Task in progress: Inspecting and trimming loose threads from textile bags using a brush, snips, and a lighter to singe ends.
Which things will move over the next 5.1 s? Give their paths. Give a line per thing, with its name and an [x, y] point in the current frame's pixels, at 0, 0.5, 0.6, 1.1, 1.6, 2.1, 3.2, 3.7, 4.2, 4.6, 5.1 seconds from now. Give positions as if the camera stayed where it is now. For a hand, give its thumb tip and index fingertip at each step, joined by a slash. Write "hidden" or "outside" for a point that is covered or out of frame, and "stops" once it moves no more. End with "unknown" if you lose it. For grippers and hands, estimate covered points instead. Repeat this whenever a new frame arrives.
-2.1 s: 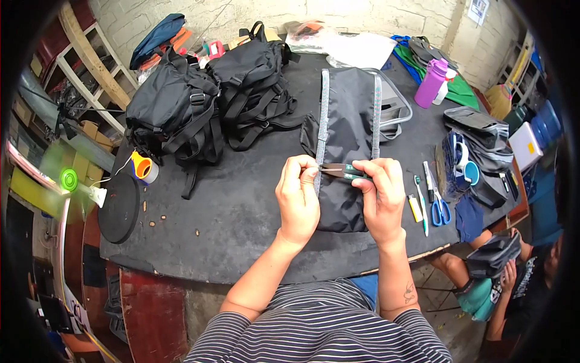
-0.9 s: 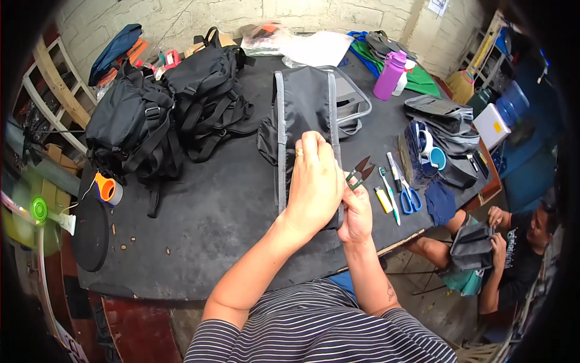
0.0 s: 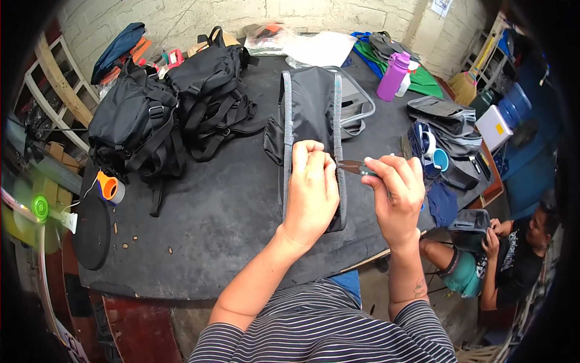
black fabric bag with gray trim: [312, 136] [313, 137] [313, 137] [313, 137] [314, 136] [311, 138] [315, 143] [310, 152] [315, 157] stops
green-handled thread snips: [359, 169] [362, 171] [361, 171] [362, 173] [369, 166] [368, 167] [378, 138] [362, 169] [376, 141] [367, 137] [359, 142]
left hand: [328, 164]/[327, 163] [333, 165]/[333, 164] [333, 165]/[334, 164] [322, 176]/[330, 151] [328, 176]/[331, 157] [334, 171]/[334, 163] [325, 188]/[328, 156] [329, 132]/[343, 112] [334, 136]/[338, 124] [338, 136]/[338, 128] [279, 125]/[293, 113]
right hand: [369, 177]/[372, 160] [371, 179]/[374, 164] [371, 179]/[373, 164] [372, 185]/[373, 165] [369, 171]/[369, 159] [373, 173]/[375, 160] [371, 156]/[381, 133] [344, 180]/[338, 156] [381, 151]/[387, 133] [376, 145]/[377, 131] [339, 146]/[345, 128]

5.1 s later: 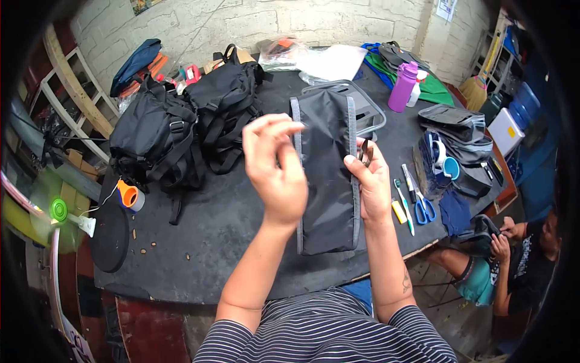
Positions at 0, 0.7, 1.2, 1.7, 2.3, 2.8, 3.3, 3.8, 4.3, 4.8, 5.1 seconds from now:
black fabric bag with gray trim: [326, 168] [327, 170] [324, 174] [323, 178] [327, 180] [322, 157] [317, 153] [320, 154] stops
green-handled thread snips: [365, 154] [356, 127] [350, 120] [325, 133] [366, 137] [389, 128] [361, 183] [343, 195] [339, 149] [320, 157] [331, 143]
left hand: [289, 141]/[301, 129] [288, 126]/[294, 128] [295, 119]/[294, 123] [283, 126]/[289, 131] [278, 147]/[274, 133] [309, 168]/[309, 134] [316, 165]/[305, 130] [300, 167]/[294, 148] [286, 160]/[287, 159] [283, 160]/[289, 158] [297, 174]/[295, 168]
right hand: [346, 159]/[352, 141] [346, 142]/[361, 118] [342, 145]/[355, 109] [334, 145]/[333, 122] [339, 140]/[357, 115] [385, 140]/[373, 133] [358, 188]/[359, 176] [332, 207]/[337, 192] [343, 165]/[350, 145] [334, 165]/[328, 148] [335, 155]/[337, 136]

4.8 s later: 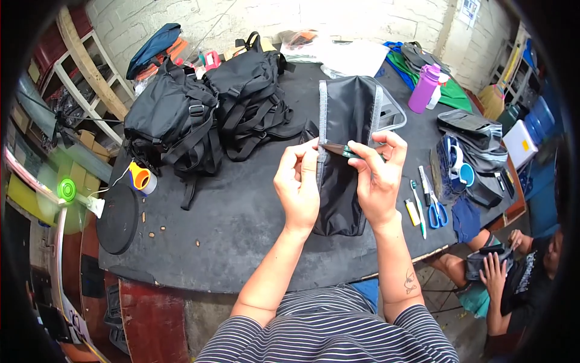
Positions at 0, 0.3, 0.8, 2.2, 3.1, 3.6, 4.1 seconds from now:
green-handled thread snips: [345, 151] [357, 137] [353, 161] [392, 169] [369, 169] [347, 165] [371, 143]
left hand: [309, 150]/[314, 149] [321, 166]/[320, 159] [308, 144]/[319, 142] [341, 166]/[337, 135] [312, 149]/[314, 155] [314, 152]/[317, 155] [335, 165]/[339, 142]
right hand: [358, 159]/[355, 142] [360, 150]/[364, 131] [362, 169]/[362, 153] [385, 173]/[392, 159] [368, 179]/[377, 161] [356, 175]/[357, 156] [372, 151]/[374, 136]

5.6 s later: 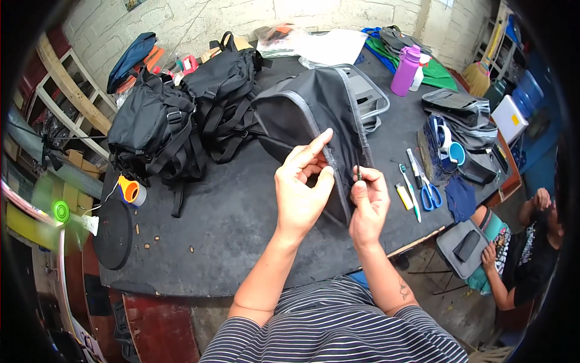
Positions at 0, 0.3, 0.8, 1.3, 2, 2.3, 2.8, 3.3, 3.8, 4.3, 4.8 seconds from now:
black fabric bag with gray trim: [322, 134] [314, 130] [313, 128] [311, 128] [312, 129] [310, 128] [319, 137] [323, 142] [315, 143] stops
green-handled thread snips: [359, 175] [347, 180] [341, 175] [346, 177] [349, 169] [339, 175] [402, 172] [376, 203] stops
yellow lighter: [404, 197] [404, 197] [404, 197] [404, 197] [404, 197] [404, 197] [401, 196] [399, 195] [357, 181] [338, 186] [331, 192]
left hand: [330, 168]/[329, 131] [313, 161]/[316, 128] [316, 165]/[317, 129] [318, 163]/[313, 129] [319, 163]/[312, 131] [322, 162]/[314, 130] [318, 162]/[308, 131] [298, 154]/[308, 135] [292, 163]/[312, 139] [292, 164]/[313, 142] [281, 170]/[305, 146]
right hand: [356, 180]/[358, 169] [341, 183]/[349, 169] [334, 183]/[342, 172] [342, 180]/[348, 170] [345, 173]/[348, 166] [335, 182]/[341, 173] [394, 174]/[399, 164] [398, 198]/[406, 189] [349, 186]/[355, 170] [323, 184]/[336, 172] [317, 190]/[326, 179]

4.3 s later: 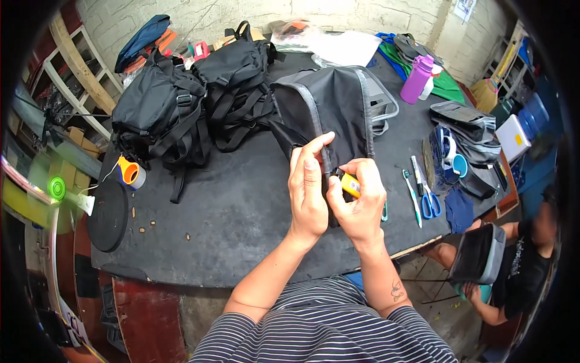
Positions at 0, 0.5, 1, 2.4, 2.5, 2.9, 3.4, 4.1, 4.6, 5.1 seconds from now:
black fabric bag with gray trim: [331, 136] [330, 139] [331, 142] [334, 142] [336, 143] [334, 140] [327, 131] [309, 157] [340, 138] [343, 140]
yellow lighter: [349, 184] [341, 190] [342, 192] [339, 174] [338, 174] [346, 187] [376, 180] [401, 184] [374, 170] [386, 165]
left hand: [307, 157]/[329, 138] [296, 162]/[320, 141] [294, 163]/[320, 145] [319, 157]/[317, 135] [310, 155]/[314, 136] [294, 159]/[312, 127] [325, 183]/[316, 176] [321, 138]/[320, 140] [317, 147]/[311, 138] [324, 165]/[327, 130]
right hand: [334, 181]/[347, 170] [326, 186]/[336, 177] [325, 188]/[336, 179] [336, 176]/[338, 174] [333, 178]/[337, 175] [328, 184]/[341, 175] [355, 177]/[364, 179] [384, 175]/[390, 155] [351, 162]/[364, 142] [364, 156]/[370, 140]

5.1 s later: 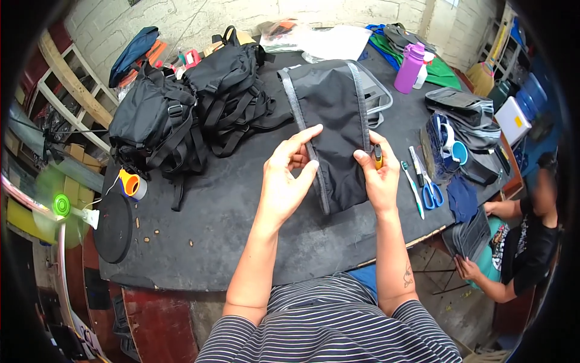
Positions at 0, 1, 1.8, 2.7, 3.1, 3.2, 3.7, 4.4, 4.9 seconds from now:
black fabric bag with gray trim: [333, 136] [323, 125] [320, 123] [329, 126] [336, 122] [338, 122] [340, 129] stops
green-handled thread snips: hidden [395, 171] [336, 166] [409, 192] [364, 167] [362, 163] [358, 172] [353, 171] [379, 170]
yellow lighter: [378, 159] hidden [398, 184] stops
left hand: [316, 163]/[315, 127] [321, 156]/[308, 112] [317, 158]/[306, 116] [325, 162]/[316, 122] [335, 167]/[334, 126] [336, 170]/[341, 130] [320, 165]/[326, 124] [318, 163]/[322, 123] [315, 160]/[310, 138]
right hand: [356, 150]/[361, 134] [400, 172]/[398, 159] [340, 172]/[338, 162] [387, 186]/[397, 177] [344, 167]/[348, 165] [345, 168]/[351, 169] [346, 177]/[359, 159] [343, 175]/[352, 160] [350, 164]/[363, 147]

